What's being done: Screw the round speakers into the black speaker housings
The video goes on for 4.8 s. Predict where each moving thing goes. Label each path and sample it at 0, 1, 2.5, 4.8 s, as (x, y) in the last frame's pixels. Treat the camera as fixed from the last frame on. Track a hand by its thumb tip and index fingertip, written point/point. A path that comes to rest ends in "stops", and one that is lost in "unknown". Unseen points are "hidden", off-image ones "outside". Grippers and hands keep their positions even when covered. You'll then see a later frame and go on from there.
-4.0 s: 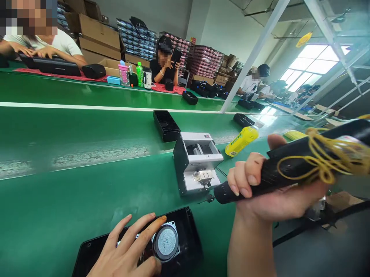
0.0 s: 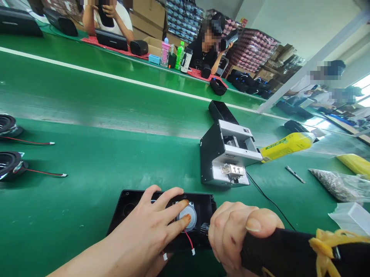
black electric screwdriver with yellow cord: (301, 254) (297, 247) outside (232, 220)
left hand: (177, 250)/(194, 219) (176, 253)/(192, 220) (175, 226)/(185, 214) (168, 251)/(181, 215)
right hand: (268, 247)/(252, 235) (264, 226)/(236, 276) outside/(335, 137) (232, 213)/(220, 193)

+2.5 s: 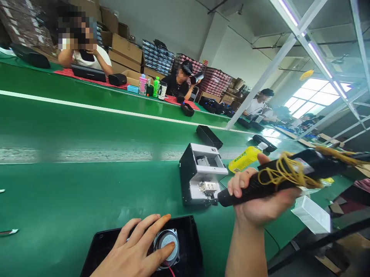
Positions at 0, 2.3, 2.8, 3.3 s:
black electric screwdriver with yellow cord: (277, 177) (197, 237) (189, 255) (178, 276)
left hand: (158, 262)/(167, 244) outside/(163, 247) outside/(161, 247) outside/(160, 250)
right hand: (312, 187)/(254, 157) (197, 231)/(188, 214) unknown

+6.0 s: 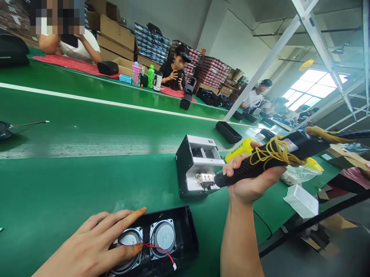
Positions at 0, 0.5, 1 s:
black electric screwdriver with yellow cord: (266, 158) (276, 169) (240, 215)
right hand: (296, 166)/(245, 148) (333, 184)/(260, 147) (288, 202)/(238, 173)

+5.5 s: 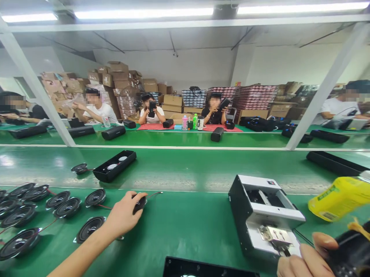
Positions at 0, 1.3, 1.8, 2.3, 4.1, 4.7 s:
round speaker with red wire: (139, 204) (127, 213) stops

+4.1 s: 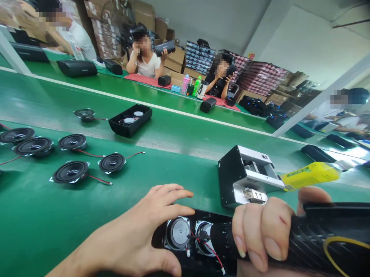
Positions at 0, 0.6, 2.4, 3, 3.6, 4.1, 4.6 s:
black electric screwdriver with yellow cord: (315, 240) (209, 232) hidden hidden (300, 215) (300, 217) (309, 223)
black speaker housing with two speakers: (194, 239) (194, 239) (194, 239) (173, 164) (193, 129) (204, 133) (222, 137)
left hand: outside/(194, 217) (155, 276)/(180, 233) outside/(178, 238) (152, 182)/(149, 171) (190, 136)/(184, 133) (199, 147)/(194, 137) (192, 211)/(193, 215)

